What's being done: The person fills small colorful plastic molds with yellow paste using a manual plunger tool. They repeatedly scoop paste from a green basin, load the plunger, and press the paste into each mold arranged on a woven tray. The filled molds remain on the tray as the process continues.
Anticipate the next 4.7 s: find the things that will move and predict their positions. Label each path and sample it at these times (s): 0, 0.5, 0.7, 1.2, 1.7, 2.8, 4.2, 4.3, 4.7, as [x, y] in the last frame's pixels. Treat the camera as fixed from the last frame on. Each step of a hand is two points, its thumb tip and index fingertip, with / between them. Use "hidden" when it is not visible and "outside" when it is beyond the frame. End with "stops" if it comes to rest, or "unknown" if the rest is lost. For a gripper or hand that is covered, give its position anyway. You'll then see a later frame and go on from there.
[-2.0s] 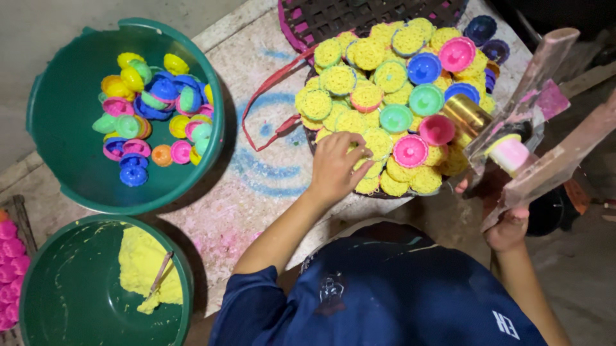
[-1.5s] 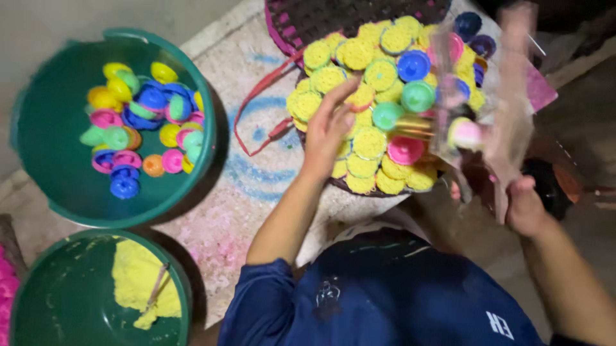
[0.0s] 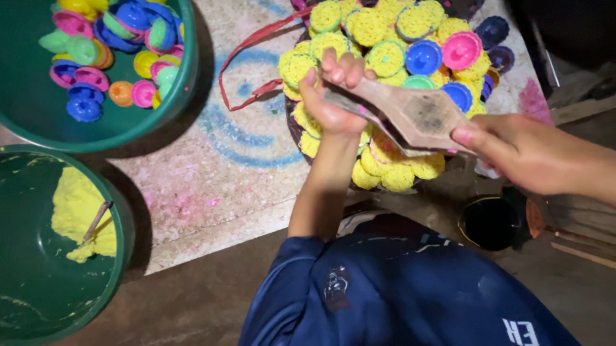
wooden press handle with white plunger: [419, 113] [421, 108] [422, 109] [444, 96] [586, 20] outside outside outside outside
wooden press handle with brass barrel: [395, 133] [396, 129] [395, 130] [409, 111] [522, 29] outside outside outside outside
left hand: [312, 69]/[327, 73] [312, 53]/[328, 59] [309, 50]/[328, 58] [380, 96]/[397, 103] [401, 97]/[407, 75] outside outside outside [390, 56]/[390, 18]
right hand: [461, 131]/[478, 154] [461, 127]/[478, 152] [456, 129]/[471, 158] [488, 124]/[488, 145] outside/[534, 60] outside/[489, 32] outside/[486, 10] outside/[484, 9] outside/[494, 8]

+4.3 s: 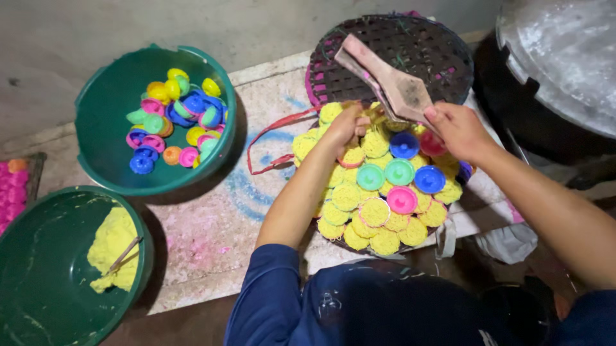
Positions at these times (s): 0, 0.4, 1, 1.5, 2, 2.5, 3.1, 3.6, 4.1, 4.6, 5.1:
wooden press handle with white plunger: [404, 93] [429, 83] [360, 316] outside outside outside outside [10, 278] outside [45, 258] outside
wooden press handle with brass barrel: [387, 108] [405, 94] [332, 308] outside outside outside outside [26, 323] outside [61, 308] [3, 327]
wooden spatula stick: [124, 256] [124, 256] [124, 256] [124, 256] [93, 262] [119, 261] [99, 240] [72, 278] [62, 282] [82, 301] [69, 287]
left hand: [360, 107]/[371, 109] [358, 155]/[358, 129] [340, 330]/[355, 305] outside/[143, 334] outside outside outside [32, 307]/[29, 292] outside [59, 291]/[40, 273] [3, 314]/outside
right hand: [426, 111]/[434, 129] [452, 111]/[442, 129] [387, 312]/[376, 268] [176, 321]/[170, 298] [43, 288]/[27, 277] [68, 281]/[70, 286] [13, 275]/[25, 273] outside outside outside outside

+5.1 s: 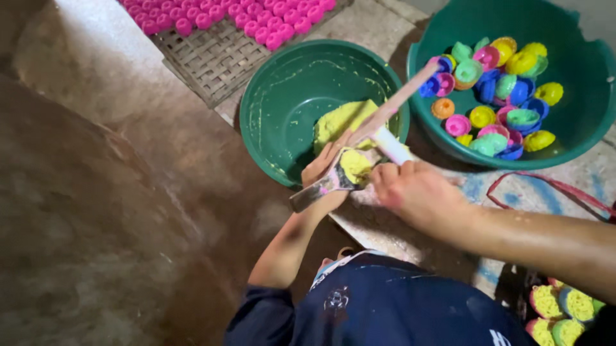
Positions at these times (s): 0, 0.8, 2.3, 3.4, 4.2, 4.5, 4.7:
wooden press handle with white plunger: [375, 125] [320, 81] outside outside outside outside outside
wooden press handle with brass barrel: [350, 170] [329, 146] [552, 309] [600, 340] outside outside outside
wooden spatula stick: [379, 175] [374, 142] [395, 174] stops
left hand: [360, 162]/[351, 129] [338, 151]/[323, 122] outside/[584, 316] outside outside outside outside
right hand: [398, 184]/[394, 174] [390, 161]/[382, 140] outside outside outside outside outside

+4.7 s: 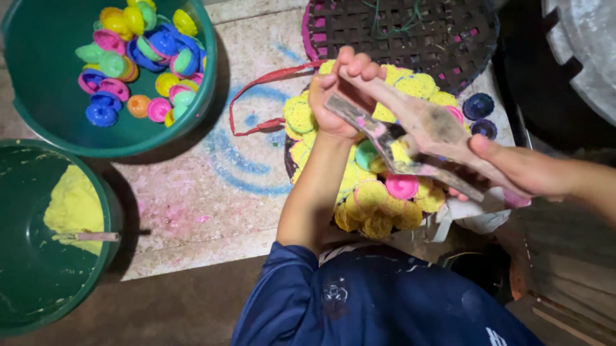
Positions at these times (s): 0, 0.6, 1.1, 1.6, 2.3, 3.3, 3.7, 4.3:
wooden press handle with white plunger: [433, 128] [398, 126] [400, 121] [410, 115] [452, 91] [438, 99] [437, 102] [438, 92]
wooden press handle with brass barrel: [397, 152] [371, 149] [376, 145] [387, 138] [413, 102] [415, 117] [416, 120] [418, 107]
left hand: [329, 77]/[342, 67] [306, 64]/[320, 62] [310, 58]/[327, 55] [321, 50]/[336, 48] [362, 141]/[359, 100] [349, 42]/[367, 59] [347, 39]/[367, 57] [353, 31]/[369, 50]
right hand: [473, 141]/[449, 177] [430, 143]/[421, 182] [432, 139]/[425, 179] [442, 130]/[441, 174] [486, 119]/[456, 146] [472, 111]/[481, 144] [471, 113]/[479, 155] [473, 103]/[479, 128]

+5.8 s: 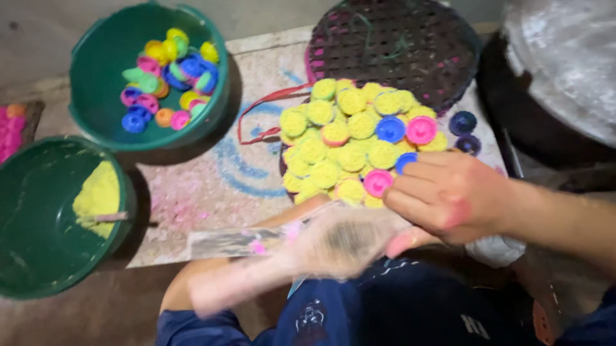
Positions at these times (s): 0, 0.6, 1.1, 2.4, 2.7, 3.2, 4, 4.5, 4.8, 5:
wooden press handle with white plunger: [332, 245] [243, 308] outside outside outside [43, 204] outside [43, 187] [82, 199] [23, 217]
wooden press handle with brass barrel: [284, 235] [155, 307] outside outside outside [45, 259] [31, 249] [66, 244] [80, 249] [36, 262]
wooden spatula stick: [106, 218] [106, 218] [106, 218] [128, 238] [117, 238] [104, 202] [123, 211] [146, 196] [140, 205] [108, 214]
left hand: [371, 239]/[387, 209] [185, 297]/[196, 269] [23, 278]/outside [4, 269]/outside outside [67, 247]/[44, 228] [43, 238]/[17, 229] [63, 232]/[18, 221] [91, 242]/[73, 219] [55, 252]/[30, 229]
right hand: [395, 254]/[400, 201] [265, 293]/[278, 267] [32, 210]/outside [123, 238]/[126, 233] [103, 237]/[98, 246] [56, 238]/[59, 229] [91, 226]/[65, 219] [99, 205]/[111, 204] [77, 242]/[71, 236] [33, 229]/[23, 226]

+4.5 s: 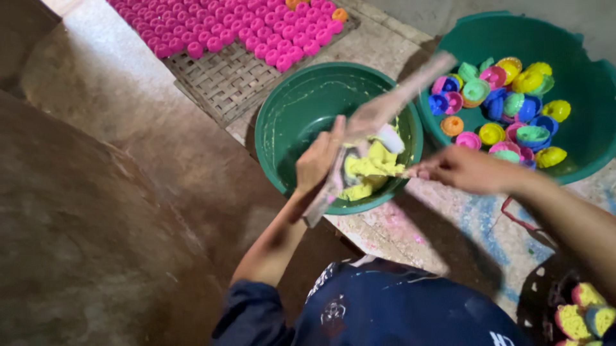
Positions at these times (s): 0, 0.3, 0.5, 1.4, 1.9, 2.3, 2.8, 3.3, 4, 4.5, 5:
wooden press handle with white plunger: [377, 113] [399, 151] [360, 133] [320, 96] [298, 85] [500, 160] outside outside outside outside outside
wooden press handle with brass barrel: [345, 168] [356, 185] [334, 173] [318, 145] [299, 127] [420, 212] outside outside outside outside outside
wooden spatula stick: [404, 172] [409, 183] [405, 179] [378, 187] [379, 181] [384, 150] stops
round woven tray of filled molds: [580, 312] [580, 312] [580, 312] [580, 312] [580, 312] [580, 312] [580, 312] [580, 312] outside outside outside
left hand: [350, 157]/[334, 122] [370, 188]/[374, 158] [355, 180]/[351, 144] [332, 144]/[326, 121] [318, 129]/[301, 108] [420, 235]/[441, 211] outside outside outside/[568, 325] [597, 276]/[592, 272] outside
right hand: [418, 174]/[414, 174] [395, 198]/[392, 187] [442, 191]/[424, 175] [385, 195]/[375, 176] [387, 190]/[377, 172] [547, 169]/[480, 114] outside outside outside outside outside

